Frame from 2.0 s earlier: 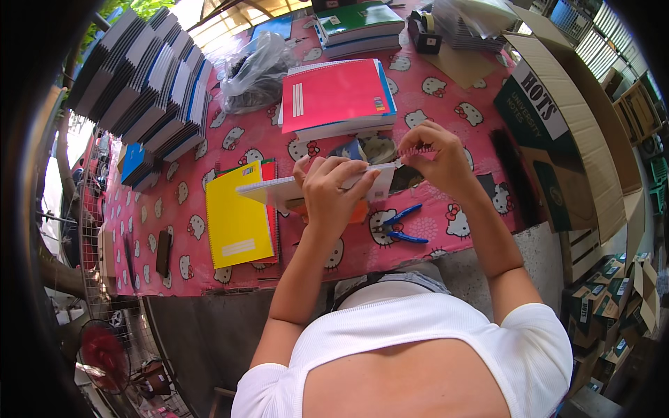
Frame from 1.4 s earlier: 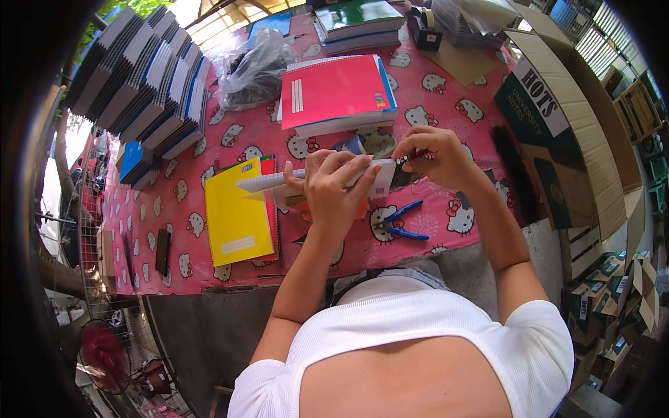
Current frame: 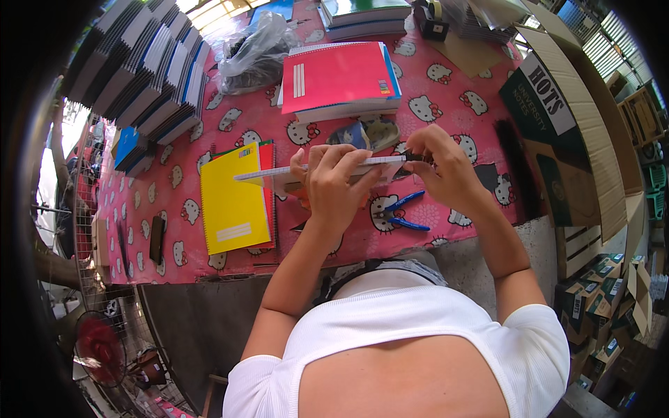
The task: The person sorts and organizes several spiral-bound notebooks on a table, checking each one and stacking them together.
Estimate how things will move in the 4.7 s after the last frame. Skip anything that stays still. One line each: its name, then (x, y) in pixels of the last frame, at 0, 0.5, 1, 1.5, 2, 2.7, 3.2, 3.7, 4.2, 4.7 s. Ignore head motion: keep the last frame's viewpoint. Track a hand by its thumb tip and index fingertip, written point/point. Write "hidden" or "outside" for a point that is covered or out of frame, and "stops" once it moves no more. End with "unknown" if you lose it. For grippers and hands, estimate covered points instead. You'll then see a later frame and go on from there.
white spiral notebook: (314, 176) (308, 175) (308, 175) (308, 176) (307, 175) (319, 176) (321, 174) (321, 175) (330, 175) (324, 173)
blue-strapped slipper: (364, 135) (364, 135) (364, 135) (364, 135) (364, 135) (351, 126) (364, 121) (392, 134) (386, 108) (353, 112)
black spiral coil: (418, 158) (416, 157) (413, 157) (412, 158) (411, 159) (441, 161) (440, 160) (437, 155) (399, 149) (354, 158)
left hand: (378, 166)/(367, 156) (375, 166)/(368, 158) (376, 166)/(367, 157) (376, 167)/(367, 158) (376, 166)/(369, 158) (364, 173)/(347, 160) (370, 168)/(354, 158) (363, 167)/(341, 141) (331, 169)/(308, 159) (308, 168)/(285, 161)
right hand: (413, 151)/(412, 141) (403, 160)/(405, 149) (404, 163)/(404, 156) (400, 166)/(401, 155) (395, 162)/(395, 155) (380, 152)/(377, 135) (388, 144)/(390, 123) (408, 142)/(396, 122) (382, 144)/(365, 116) (354, 137)/(328, 105)

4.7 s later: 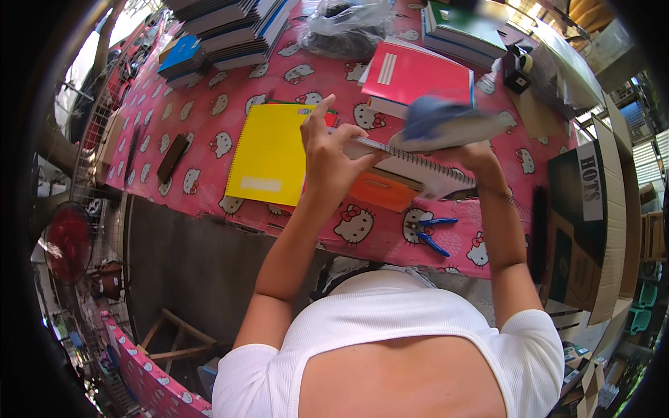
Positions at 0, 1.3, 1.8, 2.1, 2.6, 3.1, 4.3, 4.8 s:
white spiral notebook: (395, 165) (389, 151) (362, 154) (362, 155) (363, 156) (194, 135) (266, 162) (266, 162)
pink spiral notebook: (418, 79) (418, 79) (418, 79) (418, 79) (418, 79) (418, 79) (434, 75) (397, 109)
blue-strapped slipper: (447, 124) hidden (447, 147) (447, 147) (447, 147) (426, 134) stops
blue-handled pliers: (431, 234) (431, 234) (429, 232) (422, 228) (404, 237) (437, 227) stops
orange wooden notebook holder: (382, 190) (382, 190) (382, 190) (382, 190) (382, 190) (382, 190) (400, 178) (389, 182)
black spiral coil: (429, 165) (408, 137) (415, 168) (415, 169) (415, 169) (190, 124) (305, 170) (305, 170)
left hand: (381, 154)/(363, 137) (353, 117)/(346, 106) (394, 208)/(391, 194) (386, 212)/(391, 201) (377, 201)/(387, 194) (73, 142)/(84, 140) (394, 190)/(400, 159) (364, 99)/(358, 84)
right hand: (440, 147)/(427, 106) (443, 182)/(447, 161) (420, 243)/(429, 216) (416, 243)/(425, 213) (415, 231)/(400, 233) (436, 157)/(445, 134) (371, 87)/(364, 76) (394, 162)/(391, 126)

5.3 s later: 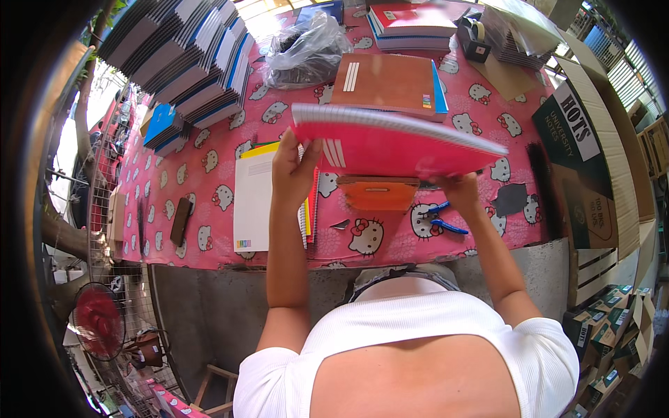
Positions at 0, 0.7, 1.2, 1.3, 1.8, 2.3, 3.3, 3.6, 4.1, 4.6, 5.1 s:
pink spiral notebook: (395, 144) (367, 170) (365, 168) (361, 169) (364, 172) (363, 172) (361, 172) (360, 172) (369, 172) (374, 174) (391, 170)
blue-strapped slipper: (407, 137) (407, 137) (407, 137) (407, 137) (407, 137) (407, 137) (407, 137) (407, 137) (409, 137) (448, 147) (459, 120)
black spiral coil: hidden hidden hidden (484, 172) (469, 169) (463, 168) (449, 168) (447, 167) (470, 173) (468, 171) (460, 164)
left hand: (320, 143)/(310, 123) (432, 171)/(429, 130) (438, 160)/(432, 150) (435, 161)/(429, 152) (440, 168)/(431, 161) (438, 165)/(433, 157) (431, 171)/(428, 161) (430, 172)/(426, 153) (417, 175)/(405, 161) (419, 174)/(405, 163) (396, 165)/(368, 136)
right hand: (429, 182)/(433, 164) (461, 171)/(466, 156) (517, 153)/(516, 142) (479, 163)/(477, 145) (463, 167)/(456, 159) (458, 171)/(452, 161) (447, 166)/(453, 154) (444, 167)/(451, 156) (442, 160)/(445, 147) (462, 148)/(453, 124) (435, 145)/(421, 122)

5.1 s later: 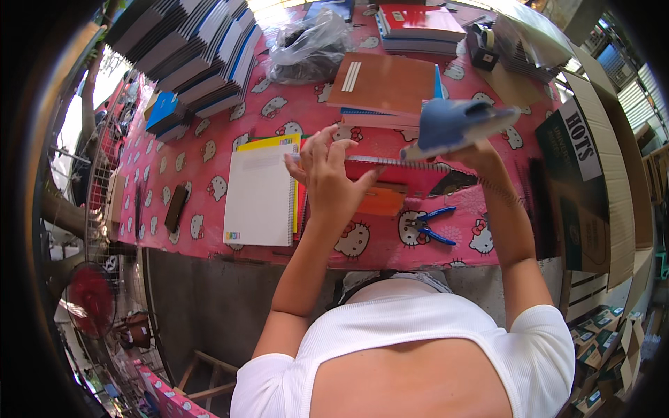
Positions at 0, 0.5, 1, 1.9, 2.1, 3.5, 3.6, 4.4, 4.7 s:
pink spiral notebook: (382, 172) (385, 173) (385, 167) (347, 177) (347, 178) (258, 184) stops
brown spiral notebook: (383, 84) (383, 84) (383, 84) (383, 84) (383, 84) (383, 84) (383, 84) (399, 74) (350, 122)
blue-strapped slipper: (457, 126) (378, 129) (343, 129) (412, 151) stops
black spiral coil: (455, 171) (434, 166) (400, 155) (401, 182) (401, 176) (288, 188) stops
left hand: (384, 169)/(357, 138) (350, 165)/(318, 152) (317, 158)/(292, 147) (374, 240)/(383, 228) (376, 233)/(380, 224) (216, 210)/(213, 215) (216, 207)/(212, 212) (369, 184)/(364, 151) (326, 124)/(321, 119)
right hand: (429, 151)/(416, 126) (408, 142)/(386, 119) (372, 138)/(355, 122) (424, 237)/(432, 212) (426, 241)/(428, 222) (329, 104)/(325, 98) (328, 104)/(324, 98) (344, 84)/(336, 78) (349, 188)/(328, 165)

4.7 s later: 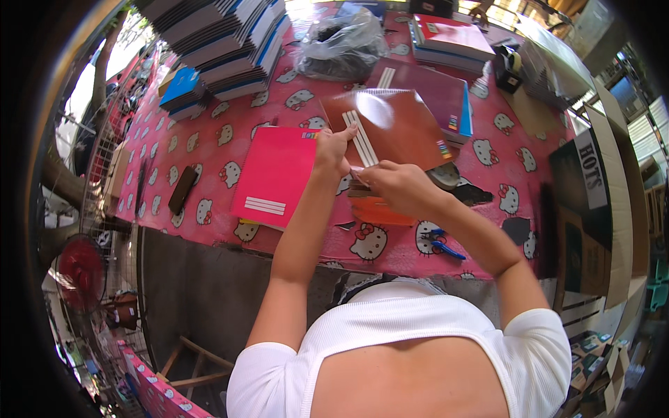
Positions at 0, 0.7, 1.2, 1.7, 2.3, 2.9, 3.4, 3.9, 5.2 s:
brown spiral notebook: (387, 127) (405, 186) (394, 185) stops
blue-strapped slipper: (444, 176) (444, 176) (444, 176) (444, 176) (444, 176) (444, 176) (444, 176) (444, 176) (476, 176)
black spiral coil: hidden hidden hidden (487, 197) (479, 201) (480, 205) (473, 202) (465, 201) (488, 208)
left hand: (357, 125)/(351, 119) (419, 185)/(406, 136) (448, 195)/(446, 185) (450, 196)/(443, 184) (452, 202)/(445, 192) (451, 200)/(449, 189) (443, 203)/(441, 190) (440, 202)/(446, 178) (434, 198)/(424, 180)
right hand: (376, 193)/(360, 167) (424, 212)/(425, 196) (533, 192)/(535, 185) (475, 199)/(480, 187) (476, 203)/(475, 191) (477, 206)/(473, 196) (463, 206)/(469, 193) (465, 199)/(467, 192) (471, 196)/(459, 168)

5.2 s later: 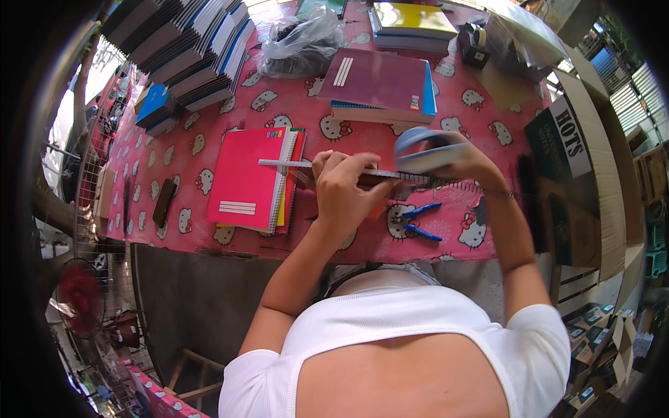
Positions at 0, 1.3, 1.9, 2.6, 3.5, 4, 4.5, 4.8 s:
brown spiral notebook: (340, 176) (352, 174) (348, 175) (305, 165) (261, 144) (231, 174) (254, 178) (254, 178)
blue-strapped slipper: (431, 152) (340, 136) (310, 133) (368, 144) stops
black spiral coil: (450, 184) (391, 165) (358, 168) (372, 161) (248, 110) (273, 150) (291, 178) (291, 178)
left hand: (390, 181)/(376, 163) (320, 168)/(297, 156) (281, 165)/(268, 149) (353, 229)/(353, 225) (181, 162)/(178, 166) (277, 107)/(271, 103) (296, 81)/(306, 87) (310, 82)/(319, 88)
right hand: (433, 174)/(418, 147) (374, 153)/(347, 126) (345, 150)/(327, 131) (412, 235)/(415, 212) (419, 221)/(425, 207) (320, 99)/(314, 96) (322, 104)/(319, 100) (325, 96)/(324, 94)

